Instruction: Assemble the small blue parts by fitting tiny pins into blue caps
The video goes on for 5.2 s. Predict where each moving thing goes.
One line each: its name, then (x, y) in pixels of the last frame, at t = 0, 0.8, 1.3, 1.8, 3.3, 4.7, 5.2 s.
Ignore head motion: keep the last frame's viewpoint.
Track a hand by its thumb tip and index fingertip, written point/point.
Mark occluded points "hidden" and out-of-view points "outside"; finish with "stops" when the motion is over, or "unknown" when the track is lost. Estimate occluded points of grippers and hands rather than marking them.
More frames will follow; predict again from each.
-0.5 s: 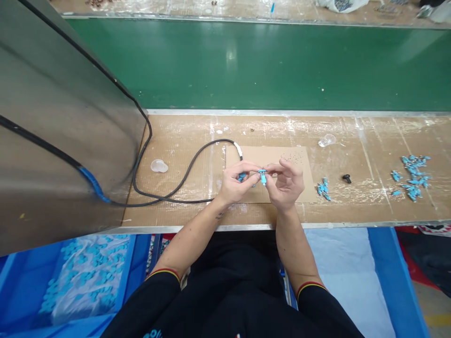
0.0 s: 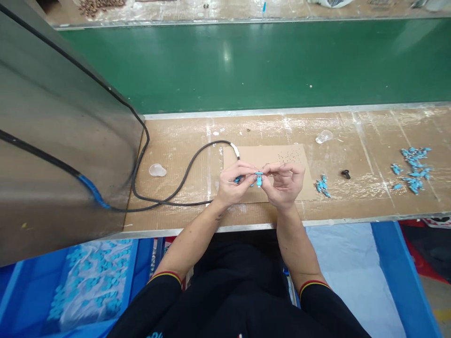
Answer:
blue pin-and-cap assembly: (259, 179) (423, 253) hidden hidden hidden hidden hidden
handful of blue caps: (238, 179) (215, 165) (223, 163) (213, 163) hidden hidden (195, 159)
left hand: (260, 175)/(261, 175) (218, 163)/(208, 150) (233, 160)/(214, 156) (219, 153)/(211, 150) (199, 157)/(196, 158) (205, 165)/(200, 164) (200, 154)/(196, 146)
right hand: (262, 178)/(279, 172) (418, 246)/(415, 248) (354, 212)/(352, 216) (350, 211)/(347, 215) unknown

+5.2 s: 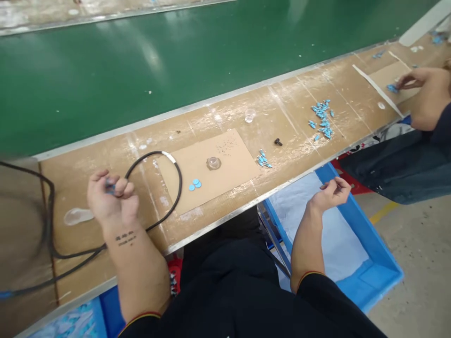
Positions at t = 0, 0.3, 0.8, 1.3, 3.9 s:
handful of blue caps: (111, 189) (133, 189) (145, 186) (158, 183) (168, 182)
small blue pin piece: hidden hidden (254, 149) (229, 145) (230, 151)
left hand: (116, 180)/(102, 175) (133, 175)/(125, 175) (143, 162)/(141, 176) (159, 169)/(156, 173) (167, 168)/(163, 167)
right hand: (329, 179)/(328, 174) (267, 167)/(267, 166) (252, 152)/(257, 151) (229, 142)/(228, 145) (234, 144)/(235, 138)

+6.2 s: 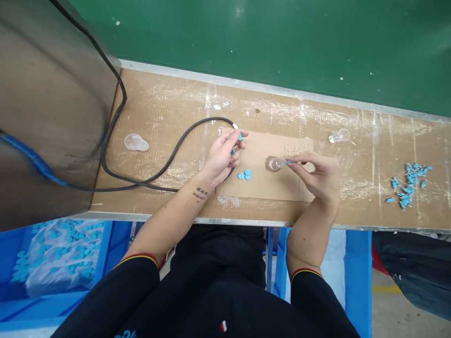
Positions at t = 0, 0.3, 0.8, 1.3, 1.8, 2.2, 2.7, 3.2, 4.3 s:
handful of blue caps: (233, 151) (234, 153) (234, 152) (234, 152) (234, 153) (238, 157) (244, 161) (252, 165) hidden
small blue pin piece: (288, 161) (286, 162) (290, 161) (285, 162) (285, 163) (308, 154) (307, 158) (302, 163) hidden
round blue cap: (240, 137) (242, 139) (243, 140) (243, 141) (244, 142) (251, 144) (267, 159) (267, 162) (249, 140)
left hand: (245, 125)/(246, 136) (244, 129)/(247, 139) (243, 131)/(247, 139) (245, 132)/(248, 139) (246, 133)/(248, 139) (252, 139)/(252, 139) (276, 160)/(260, 161) (279, 168)/(256, 168) (262, 138)/(249, 139)
right hand: (288, 162)/(287, 163) (286, 163)/(286, 164) (290, 162)/(290, 162) (287, 163)/(286, 163) (286, 163)/(286, 164) (306, 155)/(311, 154) (308, 163)/(307, 158) (304, 168)/(304, 165) (294, 148)/(292, 146)

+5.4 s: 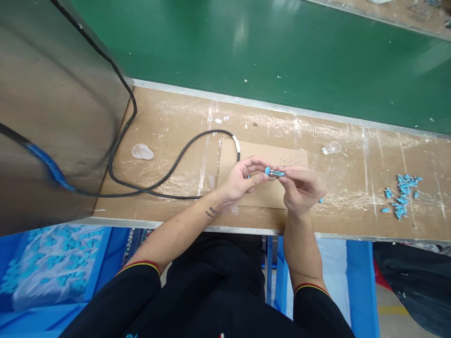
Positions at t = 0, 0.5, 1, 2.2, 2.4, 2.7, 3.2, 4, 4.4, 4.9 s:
handful of blue caps: hidden hidden (245, 175) (242, 179) (246, 183) hidden hidden hidden (247, 184) (246, 180)
small blue pin piece: (278, 174) (274, 172) (275, 172) (268, 179) (271, 186) (270, 188) (272, 189) (274, 190) (275, 190) (271, 189)
round blue cap: (268, 171) (267, 170) (268, 169) (266, 171) (271, 177) stops
left hand: (272, 175)/(268, 167) (272, 175)/(268, 168) (275, 177)/(266, 167) (266, 173)/(265, 176) (268, 179)/(269, 182) (269, 181)/(272, 184) (270, 183)/(274, 184) (272, 184)/(273, 184) (272, 185)/(273, 183) (271, 183)/(268, 182)
right hand: (278, 178)/(283, 176) (272, 177)/(276, 177) (273, 176)/(276, 178) (273, 178)/(287, 170) (271, 180)/(290, 169) (272, 182)/(293, 171) (270, 184)/(292, 181) (273, 182)/(303, 169) (274, 183)/(307, 166) (272, 181)/(296, 167)

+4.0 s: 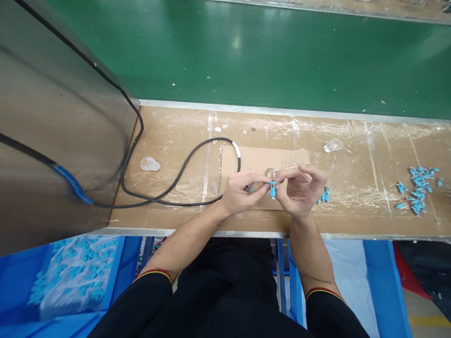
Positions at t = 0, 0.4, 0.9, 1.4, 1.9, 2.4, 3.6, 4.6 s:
small blue pin piece: (273, 192) (274, 191) (270, 191) (267, 188) (265, 186) (266, 189) (274, 201) (274, 200)
left hand: (272, 186)/(273, 185) (272, 187)/(273, 185) (269, 185)/(268, 185) (268, 198)/(266, 185) (267, 197)/(262, 182) (274, 200)/(264, 185) (275, 196)/(273, 195) (273, 196)/(273, 194)
right hand: (272, 184)/(297, 170) (273, 185)/(300, 167) (272, 183)/(291, 168) (280, 187)/(295, 169) (271, 185)/(278, 176) (268, 182)/(263, 182) (271, 191)/(273, 194) (274, 191)/(272, 192)

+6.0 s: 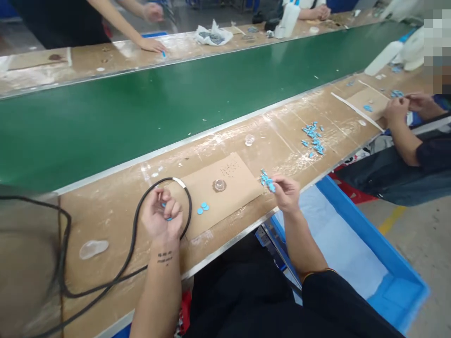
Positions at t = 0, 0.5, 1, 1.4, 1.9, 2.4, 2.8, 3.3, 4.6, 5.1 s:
handful of blue caps: (164, 205) (163, 217) (172, 214) (178, 212) (177, 213) (156, 204) (156, 206) (163, 203) (173, 204) (171, 204)
small blue pin piece: (271, 187) (319, 209) hidden hidden hidden hidden hidden hidden hidden hidden
small blue pin piece: hidden hidden hidden hidden hidden hidden hidden (266, 176) (232, 161) (225, 176)
left hand: (152, 188)/(158, 192) (154, 194)/(152, 196) (166, 194)/(159, 194) (176, 189)/(167, 200) (174, 190)/(168, 198) (157, 195)/(150, 193) (155, 199)/(143, 196) (163, 190)/(153, 192) (175, 193)/(162, 190) (169, 191)/(167, 189)
right hand: (269, 184)/(267, 186) (317, 200)/(317, 207) (302, 182)/(304, 183) (298, 184)/(300, 187) (298, 183)/(299, 186) unknown

